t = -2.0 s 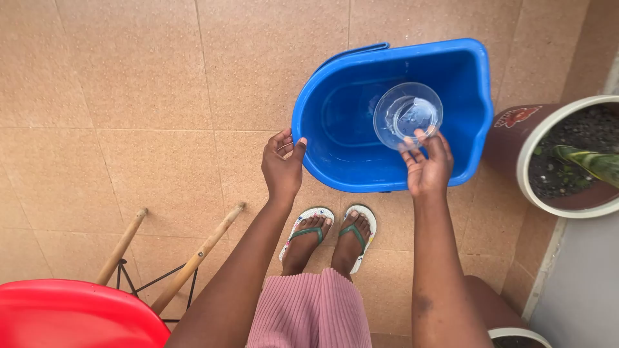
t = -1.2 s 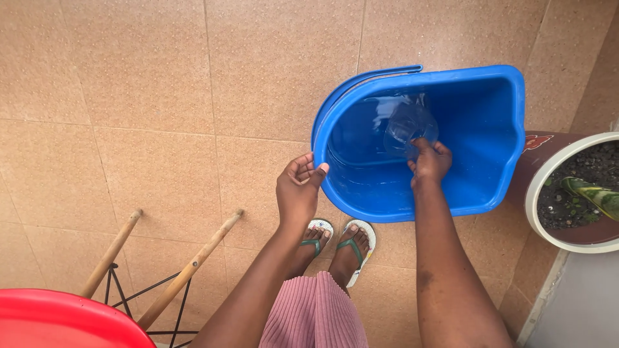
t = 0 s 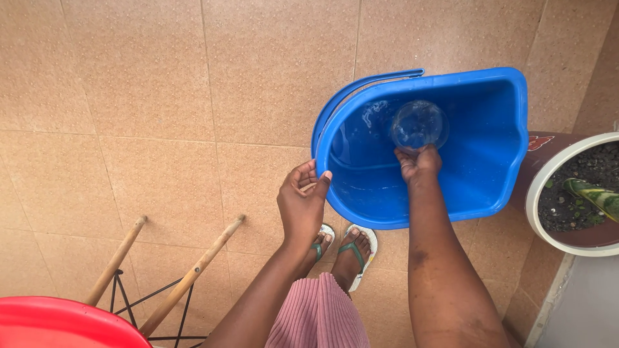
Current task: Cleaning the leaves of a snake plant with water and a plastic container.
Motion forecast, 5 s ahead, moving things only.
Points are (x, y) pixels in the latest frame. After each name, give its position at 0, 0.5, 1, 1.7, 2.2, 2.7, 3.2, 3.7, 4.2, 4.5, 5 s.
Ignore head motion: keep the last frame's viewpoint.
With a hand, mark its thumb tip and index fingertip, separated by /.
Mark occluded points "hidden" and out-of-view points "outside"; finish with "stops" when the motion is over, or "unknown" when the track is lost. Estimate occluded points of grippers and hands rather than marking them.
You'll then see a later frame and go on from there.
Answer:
clear plastic container: (419, 128) (430, 124) (459, 131) (521, 257) outside outside outside outside outside hidden hidden
blue plastic bucket: (421, 149) (419, 148) outside stops
left hand: (328, 174)/(316, 163) (320, 160)/(310, 150) (318, 151)/(293, 140) (512, 266)/(491, 202) (603, 335)/(588, 275) outside outside unknown
right hand: (425, 145)/(417, 144) (428, 151)/(424, 140) (459, 162)/(452, 152) (525, 303)/(525, 264) outside outside outside unknown

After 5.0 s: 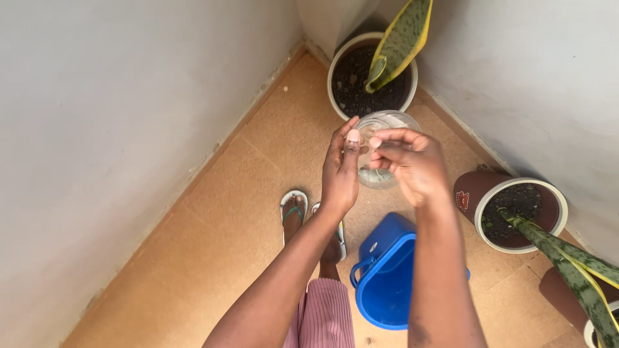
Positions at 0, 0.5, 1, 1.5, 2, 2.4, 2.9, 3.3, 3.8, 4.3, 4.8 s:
clear plastic container: (383, 148) (382, 141) (374, 143) (368, 145) (365, 144) (368, 147) (368, 157) (368, 154) (361, 161) (338, 150) (329, 152)
left hand: (353, 136)/(354, 120) (350, 129)/(352, 113) (343, 130)/(345, 116) (340, 133)/(342, 118) (340, 134)/(341, 118) (338, 134)/(341, 120) (340, 142)/(342, 131) (341, 140)/(340, 131) (331, 144)/(334, 137) (306, 137)/(309, 134) (296, 142)/(301, 138)
right hand: (377, 142)/(376, 135) (456, 31)/(440, 27) (461, 53)/(469, 23) (383, 137)/(380, 122) (365, 152)/(366, 140) (395, 115)/(393, 112) (457, 32)/(453, 36) (448, 32)/(454, 27) (420, 54)/(425, 19) (400, 78)/(399, 69) (381, 88)/(386, 98)

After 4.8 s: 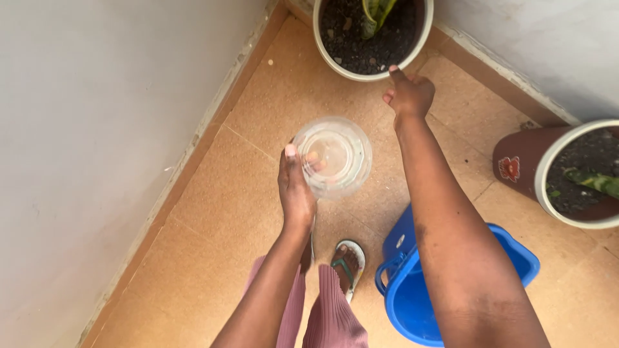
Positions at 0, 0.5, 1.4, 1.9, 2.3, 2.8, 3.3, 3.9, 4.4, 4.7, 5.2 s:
clear plastic container: (331, 158) (346, 164) (347, 170) (348, 193) (338, 245) (334, 318) (319, 342) (313, 342) outside (374, 341) (393, 347)
potted snake plant: (373, 27) (373, 27) (379, 60) (383, 116) (376, 175) (384, 239) (367, 263) (354, 262) (376, 285) stops
left hand: (288, 153)/(299, 143) (306, 155)/(314, 148) (307, 162)/(318, 154) (307, 187)/(319, 173) (296, 242)/(307, 222) (297, 306)/(309, 284) (281, 333)/(296, 308) (276, 329)/(291, 306) (296, 333)/(313, 311) (337, 328)/(347, 304) (357, 330)/(367, 307)
right hand: (392, 67)/(400, 78) (388, 87)/(386, 96) (384, 102)/(385, 106) (387, 159)/(385, 164) (378, 204)/(383, 214) (378, 259)/(384, 268) (359, 281)/(361, 287) (349, 280)/(353, 288) (364, 345)/(362, 322) outside/(426, 342) outside/(429, 338)

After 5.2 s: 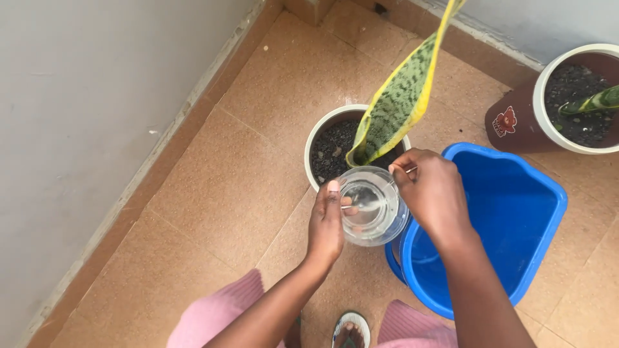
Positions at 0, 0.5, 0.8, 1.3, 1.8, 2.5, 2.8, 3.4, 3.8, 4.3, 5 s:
clear plastic container: (369, 206) (356, 204) (357, 203) (364, 196) (367, 182) (368, 192) (367, 191) (365, 186) (369, 187) (365, 186) (353, 187)
left hand: (335, 188)/(344, 181) (331, 192)/(332, 178) (330, 193)/(333, 178) (334, 181)/(338, 166) (334, 169)/(337, 157) (337, 183)/(339, 169) (335, 180)/(338, 168) (337, 178)/(339, 165) (337, 183)/(338, 168) (332, 183)/(333, 168) (321, 183)/(321, 170)
right hand: (395, 175)/(397, 169) (353, 200)/(354, 179) (347, 208)/(351, 185) (355, 198)/(359, 191) (382, 117)/(384, 106) (413, 61)/(410, 30) (414, 93)/(413, 59) (362, 175)/(362, 157) (355, 191)/(356, 182) (383, 153)/(385, 149) (433, 119)/(419, 101)

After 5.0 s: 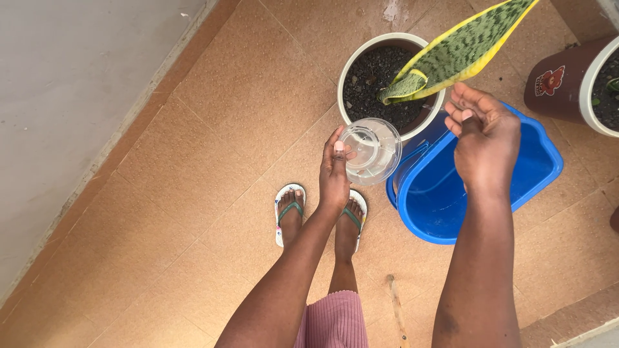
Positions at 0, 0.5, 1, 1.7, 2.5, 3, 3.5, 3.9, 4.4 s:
clear plastic container: (368, 151) (368, 151) (367, 152) (359, 152) (340, 157) (347, 157) (361, 158) stops
left hand: (340, 143)/(342, 128) (340, 144)/(342, 128) (340, 146)/(341, 130) (335, 144)/(338, 129) (314, 152)/(316, 139) (323, 152)/(323, 136) (334, 150)/(336, 134) stops
right hand: (465, 110)/(458, 86) (433, 118)/(443, 103) (367, 140)/(378, 130) (395, 121)/(390, 125) (374, 120)/(375, 101) (397, 129)/(386, 119) (375, 143)/(362, 139) (378, 138)/(366, 135) (447, 97)/(434, 93)

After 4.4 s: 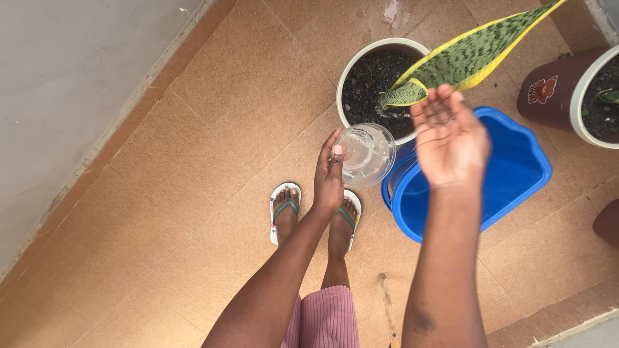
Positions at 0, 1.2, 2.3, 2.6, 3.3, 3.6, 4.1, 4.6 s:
clear plastic container: (365, 155) (357, 159) (358, 160) (360, 161) (345, 150) (330, 149) (329, 145) (342, 147)
left hand: (339, 146)/(340, 129) (332, 152)/(333, 136) (332, 151)/(335, 136) (333, 153)/(336, 137) (317, 142)/(319, 127) (300, 142)/(304, 126) (298, 139)/(302, 124) (313, 140)/(316, 121)
right hand: (459, 94)/(446, 91) (438, 96)/(461, 93) (372, 142)/(364, 139) (375, 141)/(363, 138) (408, 107)/(400, 109) (391, 120)/(377, 120) (391, 120)/(386, 112) (421, 118)/(416, 114)

